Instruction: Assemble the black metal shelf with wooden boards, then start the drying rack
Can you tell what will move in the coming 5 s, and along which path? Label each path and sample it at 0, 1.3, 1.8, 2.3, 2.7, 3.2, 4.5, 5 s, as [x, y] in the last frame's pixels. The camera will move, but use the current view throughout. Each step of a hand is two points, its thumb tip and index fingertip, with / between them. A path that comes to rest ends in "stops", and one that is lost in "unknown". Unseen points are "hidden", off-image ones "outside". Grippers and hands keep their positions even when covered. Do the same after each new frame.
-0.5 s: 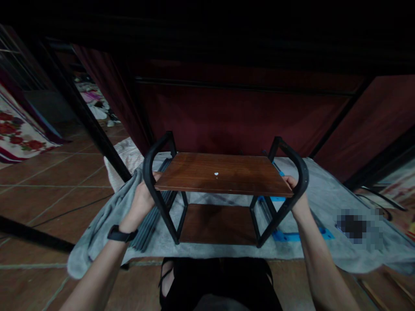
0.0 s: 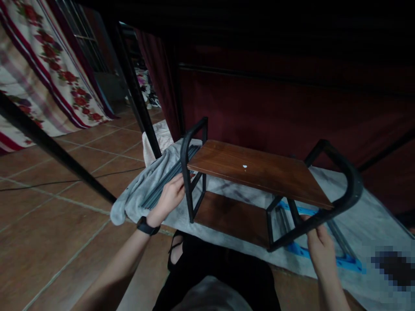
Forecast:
black metal shelf with wooden boards: [246, 177] [246, 177] [246, 177] [246, 177] [246, 177] [246, 177] [240, 171] [268, 165]
left hand: [186, 184]/[194, 180] [176, 168]/[186, 158] [175, 168]/[186, 159] [181, 161]/[183, 163] [181, 163]/[181, 164] [183, 163]/[180, 161] [191, 125]/[197, 131] unknown

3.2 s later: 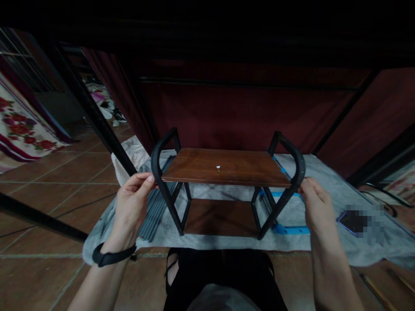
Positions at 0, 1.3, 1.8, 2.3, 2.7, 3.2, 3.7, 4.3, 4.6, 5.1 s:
black metal shelf with wooden boards: [222, 175] [217, 173] [241, 163] [414, 214] outside outside [390, 303] [363, 282] stops
left hand: [157, 177]/[154, 176] [159, 138]/[167, 143] unknown
right hand: [301, 180]/[299, 192] [285, 143]/[280, 143] [370, 117]/[352, 117] unknown

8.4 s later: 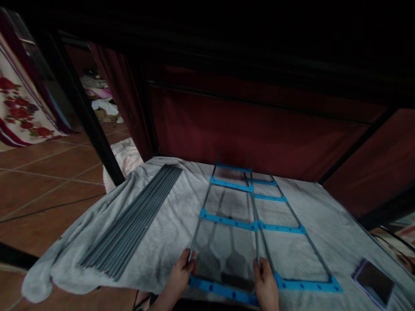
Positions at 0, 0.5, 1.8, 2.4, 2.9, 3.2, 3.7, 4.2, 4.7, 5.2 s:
blue and gray rack side frame: [228, 221] [202, 221] stops
gray metal rod: hidden hidden hidden hidden hidden hidden hidden [156, 214] [163, 203] [185, 143]
left hand: [196, 260]/[195, 258] [162, 262]/[166, 255] [160, 256]/[167, 253] [169, 237]/[171, 229] [177, 229]/[181, 219] [157, 221]/[161, 216] [147, 217]/[148, 218] [155, 220]/[152, 220] [163, 205]/[164, 205] [204, 169]/[198, 181]
right hand: [256, 262]/[255, 263] [225, 254]/[225, 255] [225, 255]/[225, 249] [225, 246]/[228, 237] [222, 242]/[225, 231] stops

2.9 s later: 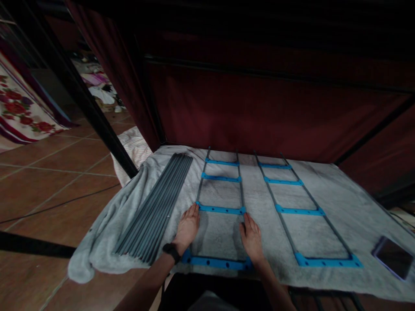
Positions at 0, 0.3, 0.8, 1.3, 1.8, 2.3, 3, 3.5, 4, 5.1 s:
gray metal rod: hidden hidden hidden [175, 203] [181, 193] [198, 129] [218, 100] [220, 101] [223, 98] [216, 96]
left hand: [197, 216]/[200, 207] [178, 210]/[180, 205] [166, 206]/[168, 207] [175, 209]/[172, 209] [182, 195]/[183, 195] [221, 157]/[215, 169] [238, 151]/[235, 159] [240, 153]/[238, 159] [241, 154]/[237, 161] [237, 139]/[234, 147]

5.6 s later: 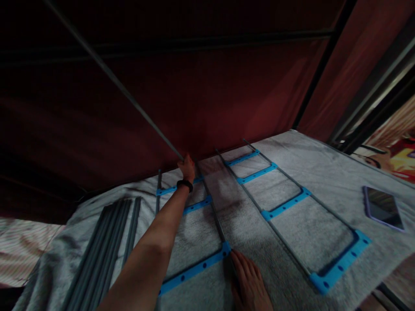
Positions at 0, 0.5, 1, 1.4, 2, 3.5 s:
blue and gray rack side frame: [193, 259] [193, 260] [191, 260] [191, 261] [192, 259] outside
gray metal rod: [126, 93] [161, 96] [162, 96] [168, 103] [179, 116] [179, 116]
left hand: [187, 151]/[187, 163] [194, 149]/[191, 162] [197, 147]/[192, 162] unknown
right hand: [241, 282]/[232, 254] [241, 285]/[231, 255] [239, 285]/[232, 257] [241, 285]/[231, 255] [238, 278]/[230, 254] outside

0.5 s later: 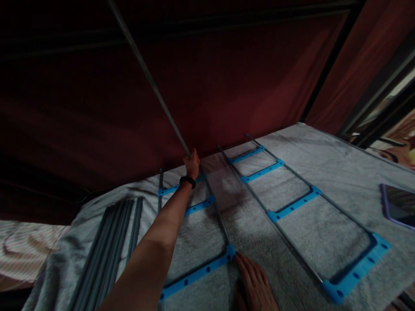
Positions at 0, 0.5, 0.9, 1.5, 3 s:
blue and gray rack side frame: [196, 262] [194, 262] [195, 263] [195, 262] outside
gray metal rod: [156, 89] [157, 90] [163, 97] [176, 112] [176, 112]
right hand: [246, 287]/[236, 258] [244, 286]/[236, 260] [246, 286]/[235, 258] [243, 282]/[234, 258] outside

